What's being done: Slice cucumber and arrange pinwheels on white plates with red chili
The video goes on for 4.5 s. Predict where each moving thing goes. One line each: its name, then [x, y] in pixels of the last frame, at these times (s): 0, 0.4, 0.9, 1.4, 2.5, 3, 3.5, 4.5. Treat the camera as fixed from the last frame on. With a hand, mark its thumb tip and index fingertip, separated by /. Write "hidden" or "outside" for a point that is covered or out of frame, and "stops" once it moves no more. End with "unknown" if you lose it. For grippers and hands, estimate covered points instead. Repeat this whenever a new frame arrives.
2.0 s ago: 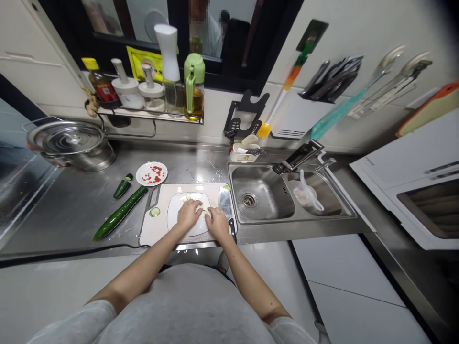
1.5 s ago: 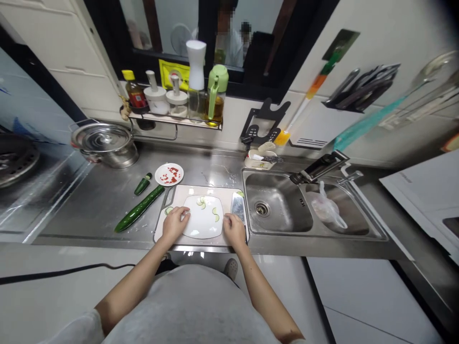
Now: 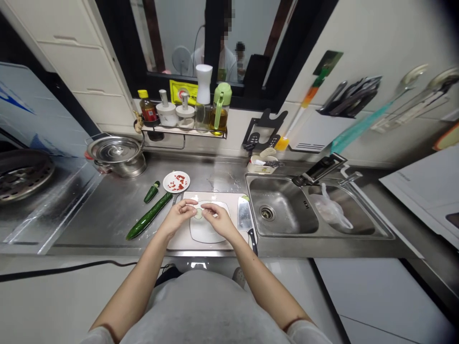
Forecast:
thin cucumber slice: [198, 209] [204, 207] [207, 210] [208, 210] [211, 209] [212, 211] [221, 218] [224, 219]
left hand: [198, 210]/[197, 204] [200, 202]/[200, 207] [207, 206]/[207, 211] [208, 207]/[205, 212] [210, 208]/[209, 210] [211, 210]/[209, 209] [219, 217]/[218, 216] [220, 219]/[222, 220]
right hand: [203, 211]/[201, 208] [207, 206]/[207, 209] [211, 209]/[208, 210] [212, 210]/[212, 214] [212, 211]/[212, 215] [213, 211]/[214, 215] [222, 216]/[225, 217] [227, 215]/[225, 217]

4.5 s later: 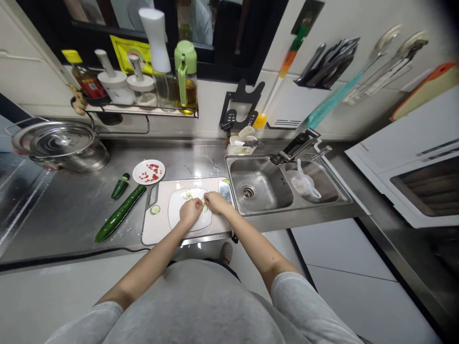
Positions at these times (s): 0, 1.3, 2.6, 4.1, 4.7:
thin cucumber slice: [155, 209] [155, 209] [155, 208] [177, 206] [179, 206]
left hand: [200, 206]/[202, 206] [202, 203]/[202, 204] [155, 208]/[153, 207] [175, 204]/[177, 202] [178, 207]/[176, 196]
right hand: [208, 201]/[206, 202] [212, 201]/[213, 200] [215, 205]/[214, 207] [179, 206]/[179, 209] [183, 208]/[182, 209]

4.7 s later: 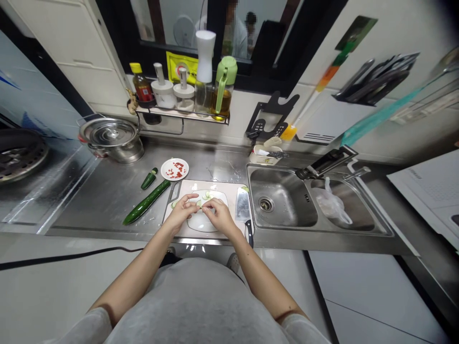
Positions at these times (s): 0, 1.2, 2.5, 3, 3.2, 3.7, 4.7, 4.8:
thin cucumber slice: [200, 205] [205, 217] [205, 218] [206, 221] stops
left hand: [200, 206]/[198, 196] [202, 220]/[206, 212] [202, 220]/[205, 215] [203, 218]/[204, 215] [203, 219]/[204, 216] [203, 220]/[204, 216] [176, 202]/[176, 197] [176, 202]/[176, 199]
right hand: [204, 207]/[202, 209] [209, 222]/[209, 225] [208, 221]/[208, 221] [210, 225]/[207, 223] [209, 226]/[207, 224] [208, 226]/[208, 225] [213, 221]/[209, 219] [214, 221]/[210, 219]

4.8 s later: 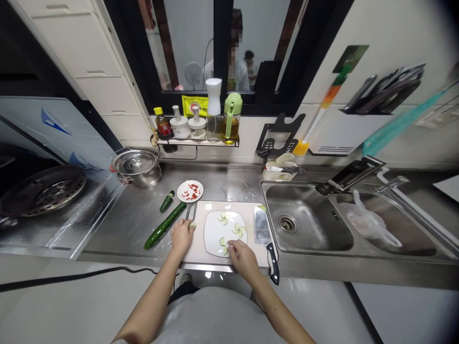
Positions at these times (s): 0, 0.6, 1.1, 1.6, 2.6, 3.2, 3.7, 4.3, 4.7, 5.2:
thin cucumber slice: [192, 226] [191, 228] [188, 228] [202, 233] [213, 232] [216, 230] [221, 240] [222, 245] stops
left hand: [192, 226]/[192, 222] [189, 227]/[189, 227] [188, 225]/[187, 223] [201, 229]/[201, 223] [215, 230]/[212, 220] [218, 230]/[215, 219] [220, 243]/[219, 240] [218, 246]/[221, 247] stops
right hand: [232, 246]/[227, 244] [232, 247]/[228, 245] [233, 248]/[228, 246] [217, 235]/[214, 230] [219, 233]/[216, 235] [219, 233]/[220, 236] [226, 240]/[224, 241] [227, 243]/[225, 244] [226, 243]/[227, 242] [229, 240]/[230, 241]

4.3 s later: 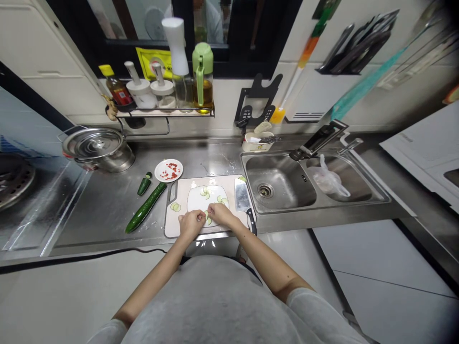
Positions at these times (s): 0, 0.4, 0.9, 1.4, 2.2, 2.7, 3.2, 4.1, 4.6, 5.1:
thin cucumber slice: [175, 206] [175, 206] [175, 206] [175, 206] [175, 206] [175, 206] [175, 206] [185, 205] [191, 204] [193, 206]
left hand: [203, 217]/[205, 217] [203, 217]/[204, 216] [203, 216]/[204, 215] [206, 213]/[203, 214] [207, 213]/[204, 215] [192, 214]/[190, 216] [177, 207]/[175, 203] [185, 204]/[182, 202] [194, 206]/[190, 198] [193, 206]/[193, 197]
right hand: [211, 213]/[209, 214] [210, 213]/[211, 212] [212, 211]/[214, 211] [215, 210]/[216, 211] [213, 212]/[215, 213] [224, 216]/[223, 219] [222, 212]/[220, 215] [207, 208]/[206, 208] [196, 202]/[197, 204] [197, 205]/[198, 207]

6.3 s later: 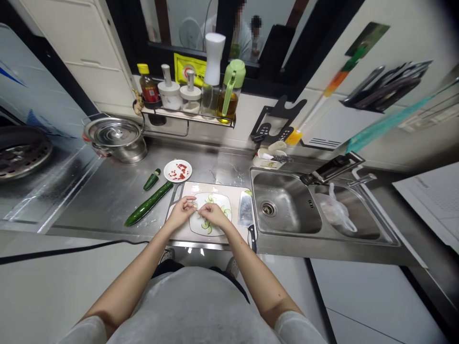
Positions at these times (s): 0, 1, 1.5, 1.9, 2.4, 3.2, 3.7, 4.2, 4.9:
thin cucumber slice: hidden hidden hidden hidden hidden [177, 208] [177, 207] [181, 209] [196, 211]
left hand: [197, 208]/[196, 199] [194, 208]/[195, 203] [194, 208]/[195, 205] [194, 208]/[195, 205] [193, 206]/[193, 203] [174, 208]/[172, 206] [177, 209]/[174, 206] [183, 207]/[179, 206] [194, 208]/[196, 209]
right hand: [199, 212]/[200, 214] [199, 209]/[200, 210] [200, 214]/[200, 213] [200, 215]/[199, 213] [201, 213]/[201, 211] [224, 213]/[222, 215] [225, 218]/[223, 221] [222, 217]/[220, 219] [201, 210]/[199, 213]

